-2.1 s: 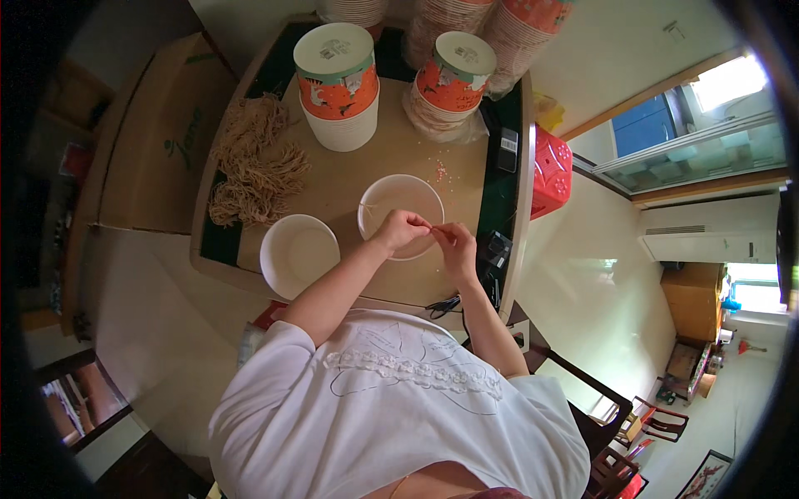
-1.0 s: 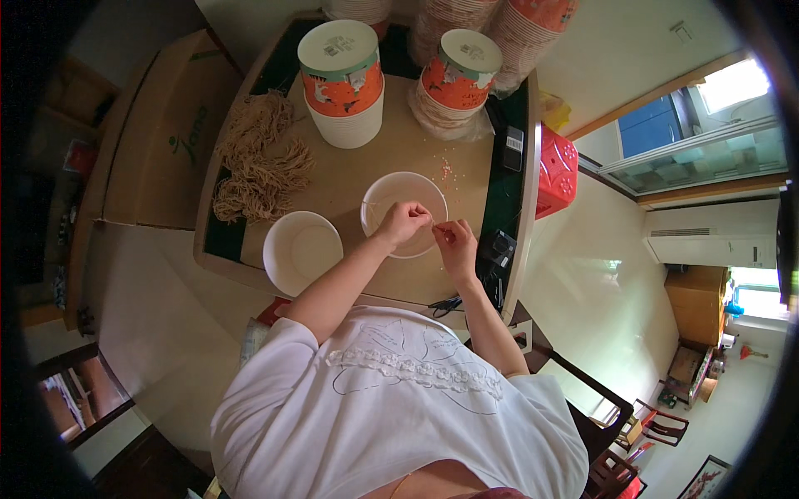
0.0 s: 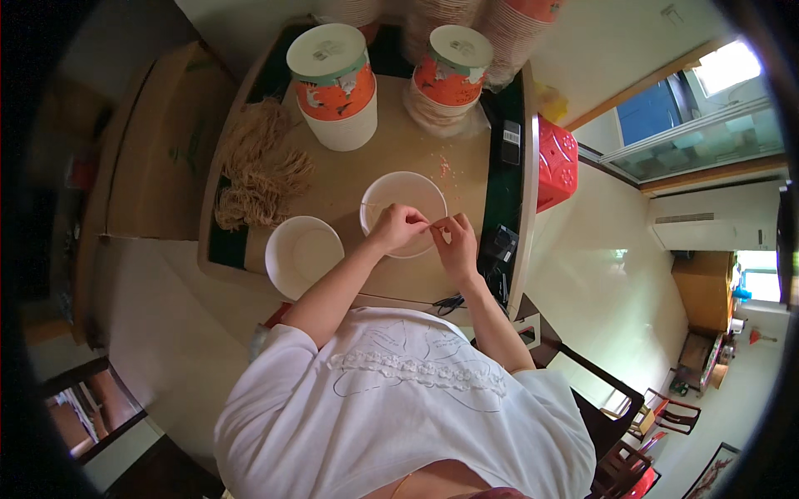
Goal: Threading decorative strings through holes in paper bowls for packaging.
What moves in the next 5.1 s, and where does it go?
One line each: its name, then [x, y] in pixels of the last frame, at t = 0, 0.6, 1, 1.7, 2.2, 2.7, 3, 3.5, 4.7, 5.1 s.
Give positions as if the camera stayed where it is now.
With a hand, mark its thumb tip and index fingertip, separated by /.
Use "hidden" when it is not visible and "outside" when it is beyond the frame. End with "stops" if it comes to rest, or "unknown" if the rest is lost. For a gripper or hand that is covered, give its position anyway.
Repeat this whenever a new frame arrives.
orange and white paper bowl: [403, 213] [396, 237] [393, 232] [405, 264] [399, 262] [405, 269] [401, 261] [402, 263] [464, 27] [461, 37]
tan twine string: [376, 205] [433, 227] [429, 218] [413, 229] [421, 244] [423, 255] [421, 239] [432, 239] hidden hidden
left hand: [423, 226]/[422, 225] [429, 225]/[426, 226] [426, 227]/[428, 216] [412, 233]/[409, 229] [419, 252]/[410, 253] [425, 270]/[416, 271] [416, 249]/[414, 254] [431, 242]/[431, 245] [471, 93]/[476, 85] [458, 98]/[471, 82]
right hand: [435, 229]/[439, 225] [438, 239]/[435, 231] [432, 232]/[438, 216] [422, 238]/[424, 229] [421, 236]/[423, 234] [423, 238]/[426, 236] [429, 236]/[430, 232] [433, 235]/[431, 229] [495, 46]/[500, 35] [493, 52]/[494, 42]

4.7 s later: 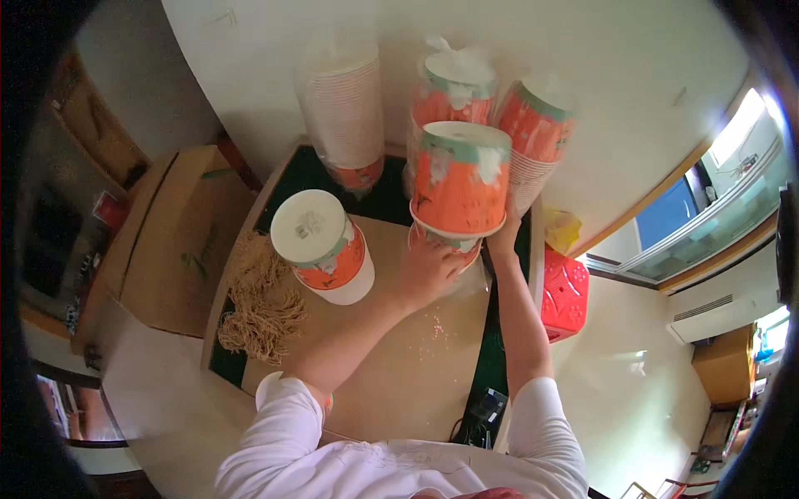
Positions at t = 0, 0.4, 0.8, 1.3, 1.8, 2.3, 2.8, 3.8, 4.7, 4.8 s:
orange and white paper bowl: [461, 178] [459, 187] [446, 218] [453, 221] [441, 230] stops
orange and white paper bowl: [268, 388] [268, 388] [268, 388] [296, 399] [353, 390] [348, 397] [319, 417] stops
tan twine string: hidden hidden hidden hidden hidden hidden [223, 296] [263, 356] [381, 438] [396, 434]
left hand: [459, 269]/[464, 259] [449, 265]/[463, 248] [446, 296]/[454, 281] [272, 370]/[262, 354] [323, 366]/[322, 361] [284, 316]/[284, 314] [211, 279]/[210, 280] [266, 363]/[266, 361] [350, 441]/[349, 440] [354, 434]/[352, 433]
right hand: [494, 199]/[500, 184] [493, 202]/[495, 188] [482, 198]/[482, 174] [458, 216]/[454, 199] [396, 377]/[399, 358] [406, 388]/[409, 374] [395, 390]/[388, 380] [269, 340]/[261, 351] [416, 426]/[426, 427] [432, 428]/[440, 429]

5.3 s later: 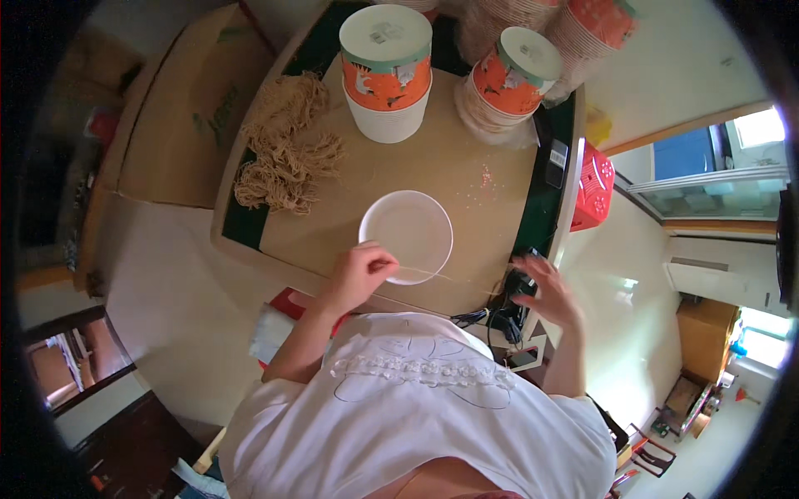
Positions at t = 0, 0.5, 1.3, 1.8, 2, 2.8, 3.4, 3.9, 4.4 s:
orange and white paper bowl: [406, 236] [406, 236] [406, 236] [406, 236] [406, 236] [363, 254] [377, 227] [385, 232] [378, 244]
tan twine string: [444, 277] [442, 228] [432, 244] [432, 242] [433, 242] [432, 248] [453, 244] [456, 244] [422, 246]
left hand: [397, 269]/[394, 266] [401, 215]/[402, 208] [422, 247]/[424, 239] [407, 247]/[406, 245] [410, 251]/[409, 241] [422, 256]/[418, 245] [387, 241]/[386, 231] [391, 243]/[393, 232] [409, 239]/[404, 235]
right hand: [514, 292]/[517, 267] [447, 231]/[448, 231] [437, 248]/[439, 248] [438, 248]/[437, 248] [435, 247]/[435, 247] [433, 245]/[433, 244] [398, 232]/[401, 228] [401, 236]/[403, 232] [427, 247]/[426, 244]

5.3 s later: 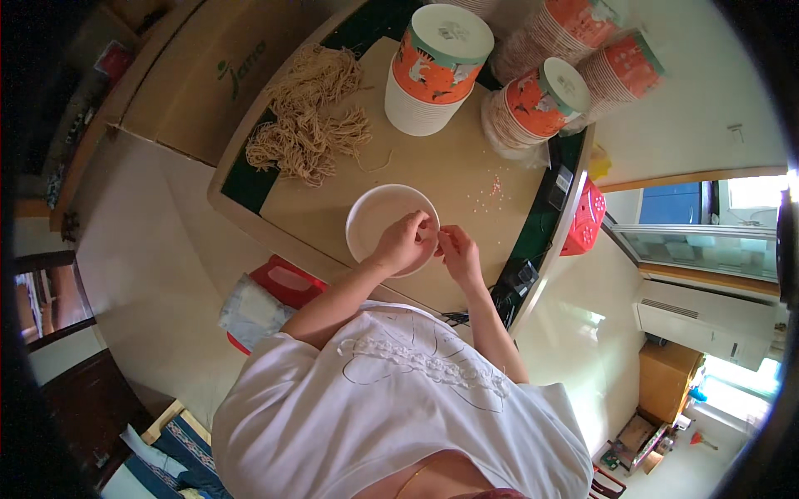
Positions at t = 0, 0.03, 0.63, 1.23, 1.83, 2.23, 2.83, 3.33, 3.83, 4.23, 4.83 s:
orange and white paper bowl: [392, 230] [392, 229] [390, 237] [390, 235] [389, 237] [385, 235] [388, 244] [386, 231] [385, 224] [377, 224] [374, 226]
tan twine string: [437, 232] [437, 232] [420, 231] [429, 240] [423, 227] [417, 230] [420, 234] [415, 236] [417, 232] [420, 232] [414, 229]
left hand: [430, 232]/[427, 223] [431, 233]/[428, 225] [399, 229]/[399, 222] [426, 245]/[423, 249] [428, 230]/[428, 240] [411, 232]/[409, 236] [419, 250]/[421, 251] [414, 248]/[418, 245] [420, 239]/[417, 238] [411, 225]/[408, 233] [407, 232]/[412, 233]
right hand: [441, 233]/[437, 233] [441, 233]/[437, 233] [436, 239]/[442, 243] [436, 239]/[442, 240] [431, 229]/[425, 224] [425, 228]/[423, 225] [426, 230]/[425, 229] [421, 231]/[421, 227] [423, 232]/[423, 228] [425, 237]/[424, 232] [420, 236]/[418, 230]

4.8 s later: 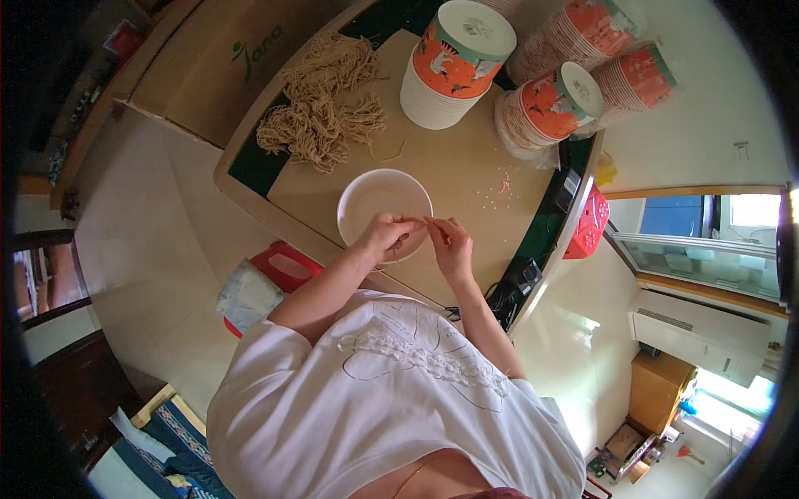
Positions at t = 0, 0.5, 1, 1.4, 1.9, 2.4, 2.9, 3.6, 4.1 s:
tan twine string: [423, 221] [421, 222] [420, 222] [416, 221] [417, 222] [415, 221] [409, 220] [406, 221] [391, 233]
left hand: [416, 224]/[421, 225] [413, 222]/[419, 222] [413, 221]/[418, 220] [410, 216]/[414, 219] [414, 215]/[416, 215] [413, 223]/[416, 223] [405, 213]/[406, 216] [402, 216]/[400, 216] [399, 200]/[397, 201]

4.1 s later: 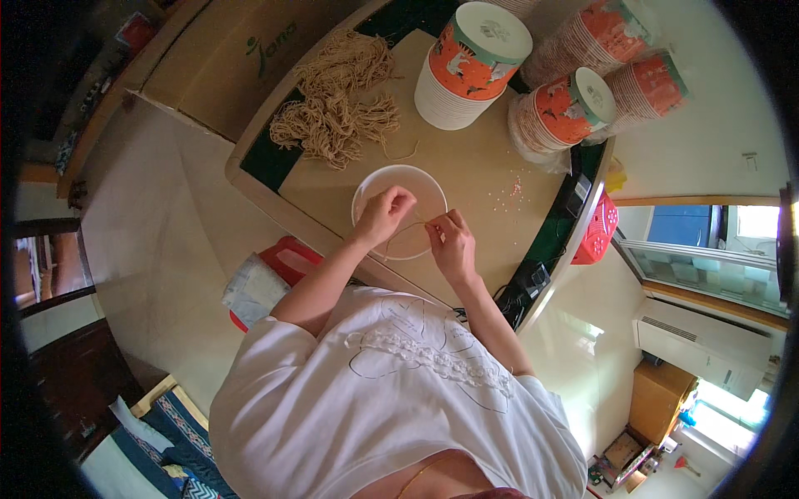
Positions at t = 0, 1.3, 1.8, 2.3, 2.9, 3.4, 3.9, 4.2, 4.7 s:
orange and white paper bowl: [399, 212] [394, 236] [403, 256] [404, 258] [401, 259] [419, 252] [420, 252] [420, 252] [420, 240]
tan twine string: [402, 232] [436, 208] [422, 221] [432, 204] [422, 195] [435, 200] [432, 205] [431, 201] [426, 188]
left hand: [411, 199]/[409, 200] [434, 198]/[428, 193] [442, 197]/[436, 196] [429, 178]/[424, 184] [420, 165]/[412, 171] [439, 184]/[430, 186] [428, 214]/[432, 203] [428, 204]/[425, 201] [411, 191]/[407, 170]
right hand: [431, 226]/[434, 225] [436, 224]/[444, 206] [439, 211]/[437, 210] [435, 225]/[435, 230] [434, 231]/[437, 228] [442, 216]/[443, 213] [435, 216]/[438, 211] [432, 213]/[434, 208] [440, 203]/[439, 199]

